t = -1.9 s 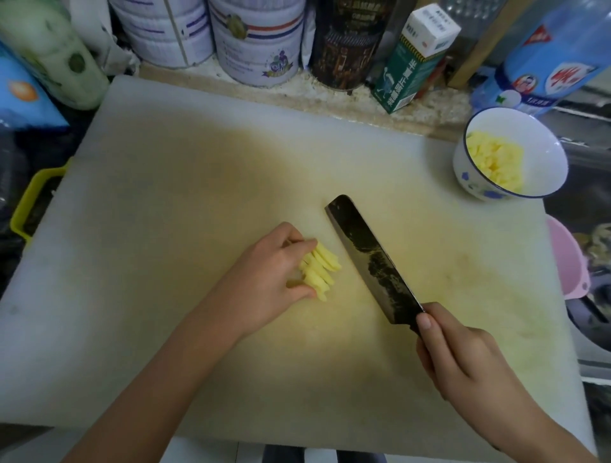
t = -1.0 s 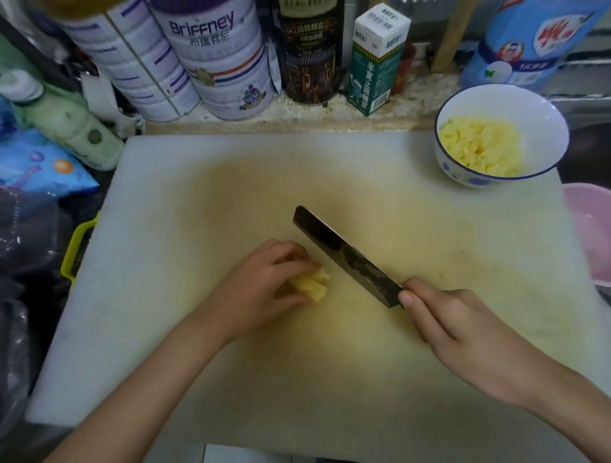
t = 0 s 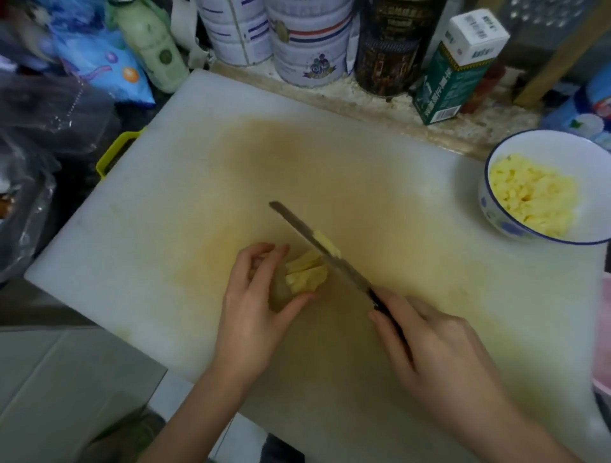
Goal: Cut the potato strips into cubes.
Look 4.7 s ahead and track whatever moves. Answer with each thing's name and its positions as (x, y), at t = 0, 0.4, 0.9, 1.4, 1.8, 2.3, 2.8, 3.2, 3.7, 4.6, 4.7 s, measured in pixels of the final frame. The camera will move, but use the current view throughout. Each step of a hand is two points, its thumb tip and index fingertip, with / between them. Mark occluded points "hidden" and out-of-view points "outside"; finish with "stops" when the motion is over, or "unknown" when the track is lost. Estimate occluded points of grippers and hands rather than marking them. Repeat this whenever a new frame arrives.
black kitchen cleaver: (339, 262) (361, 272) (363, 281) (389, 249) (374, 250) (361, 260) (342, 269) (343, 258) (330, 280) (300, 214) (310, 212)
left hand: (317, 292)/(289, 247) (306, 257)/(310, 237) (317, 263)/(329, 250) (295, 258)/(302, 241) (300, 254)/(309, 241) (301, 247)/(309, 241) (319, 292)/(305, 246) (313, 289)/(302, 244) (304, 284)/(303, 265) (308, 284)/(306, 264) (309, 284)/(302, 260)
right hand: (371, 315)/(368, 300) (396, 314)/(389, 283) (402, 317)/(396, 288) (426, 295)/(419, 278) (409, 292)/(402, 279) (395, 302)/(385, 294) (379, 310)/(359, 314) (375, 299)/(363, 306) (356, 334)/(341, 324) (317, 250)/(320, 266) (331, 248)/(333, 271)

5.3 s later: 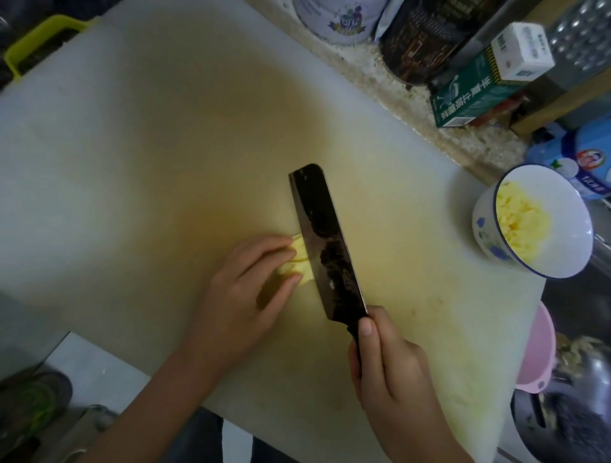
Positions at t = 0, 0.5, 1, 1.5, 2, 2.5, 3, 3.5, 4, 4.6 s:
black kitchen cleaver: (335, 265) (320, 255) (329, 238) (321, 263) (306, 244) (328, 256) (310, 262) (302, 263) (303, 238) (353, 274)
bunch of cut potato pieces: (299, 262) (299, 262) (295, 264) (296, 265) (294, 266) (292, 265) (288, 269) (287, 267) (285, 272) (321, 274)
left hand: (296, 273)/(292, 247) (291, 275)/(289, 251) (293, 277)/(287, 250) (286, 277)/(285, 256) (288, 274)/(287, 256) (283, 277)/(279, 249) (279, 274)/(279, 256) (278, 277)/(278, 259) (274, 272)/(277, 255) (313, 245)/(321, 205)
right hand: (360, 327)/(340, 334) (331, 310)/(334, 322) (359, 291)/(349, 325) (338, 324)/(331, 335) (317, 290)/(321, 310) (354, 307)/(349, 337) (333, 323)/(327, 339) (315, 324)/(315, 337) (314, 271)/(310, 292) (377, 297)/(358, 333)

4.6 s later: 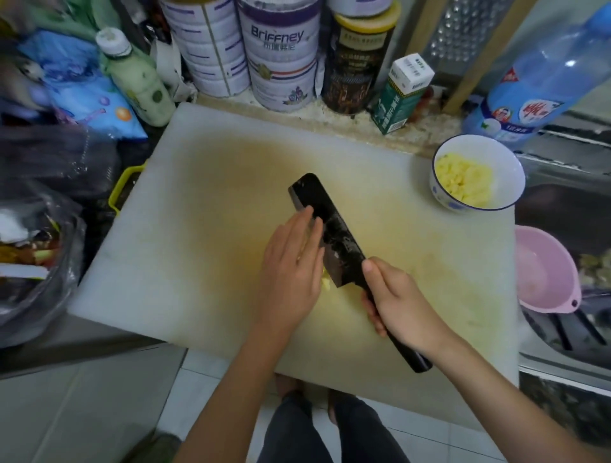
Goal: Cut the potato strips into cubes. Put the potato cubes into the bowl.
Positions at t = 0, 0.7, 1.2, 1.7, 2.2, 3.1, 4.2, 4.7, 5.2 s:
black kitchen cleaver: (344, 252) (335, 263) (374, 270) (364, 260) (379, 298) (351, 300) (324, 255) (420, 221) (549, 182)
bunch of cut potato pieces: (326, 280) (326, 280) (326, 280) (326, 280) (326, 280) (323, 267) hidden hidden hidden
left hand: (316, 245)/(313, 219) (276, 270)/(267, 250) (336, 249)/(325, 255) (288, 211)/(288, 203) (300, 240)/(308, 225) (330, 255)/(331, 228) (330, 222)/(341, 209) (418, 180)/(429, 164) (527, 146)/(525, 127)
right hand: (362, 260)/(361, 287) (373, 290)/(361, 275) (404, 293)/(389, 268) (392, 290)/(387, 281) (392, 331)/(373, 341) (350, 328)/(330, 334) (329, 276)/(313, 295) (428, 237)/(413, 261) (557, 200)/(546, 223)

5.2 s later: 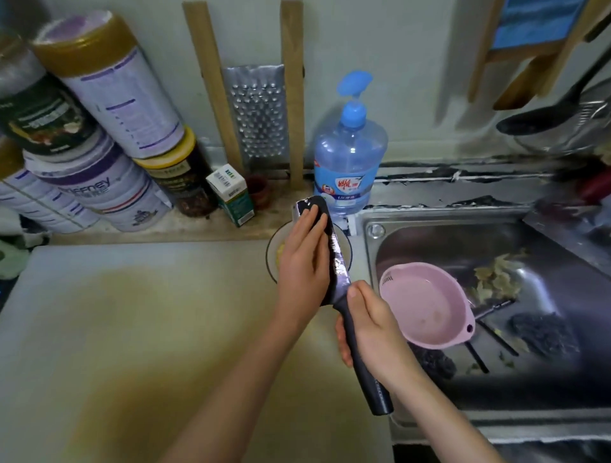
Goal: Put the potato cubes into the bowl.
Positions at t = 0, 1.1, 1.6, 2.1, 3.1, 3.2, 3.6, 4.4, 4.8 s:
black kitchen cleaver: (338, 272) (353, 250) (341, 268) (323, 276) (187, 386) (181, 389) (213, 376) (363, 286) (387, 262)
bunch of cut potato pieces: hidden (326, 271) (298, 266) (298, 266) (298, 266) (298, 266) (298, 266) (298, 266) (306, 261)
left hand: (321, 236)/(322, 215) (318, 254)/(317, 232) (273, 284)/(270, 269) (184, 373)/(172, 354) (151, 388)/(171, 374) (152, 387)/(174, 369) (159, 385)/(184, 369) (292, 267)/(298, 261) (279, 268)/(266, 259)
right hand: (347, 288)/(346, 312) (373, 268)/(374, 290) (371, 286)/(375, 305) (354, 299)/(356, 319) (208, 403)/(215, 426) (203, 408)/(209, 430) (235, 401)/(234, 428) (393, 312)/(396, 336) (412, 285)/(410, 304)

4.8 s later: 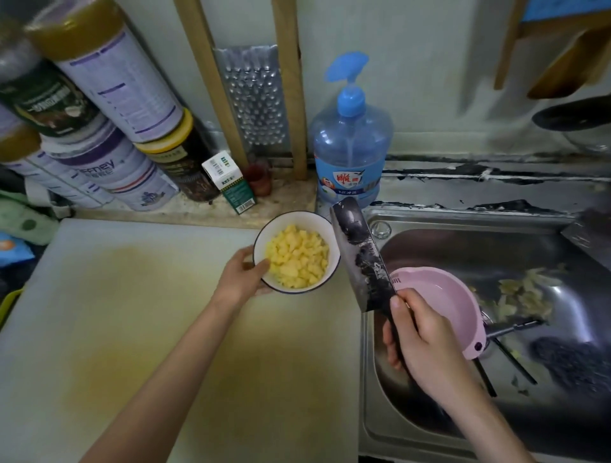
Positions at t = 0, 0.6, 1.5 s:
black kitchen cleaver: (368, 269) (344, 277) (183, 367)
bunch of cut potato pieces: (297, 256) (273, 256) (233, 275)
white bowl with blue rim: (297, 252) (271, 252) (239, 273)
left hand: (267, 261)/(259, 250) (244, 256)/(249, 252) (84, 382)/(98, 349)
right hand: (392, 298)/(385, 319) (367, 308)/(364, 330) (202, 402)/(205, 375)

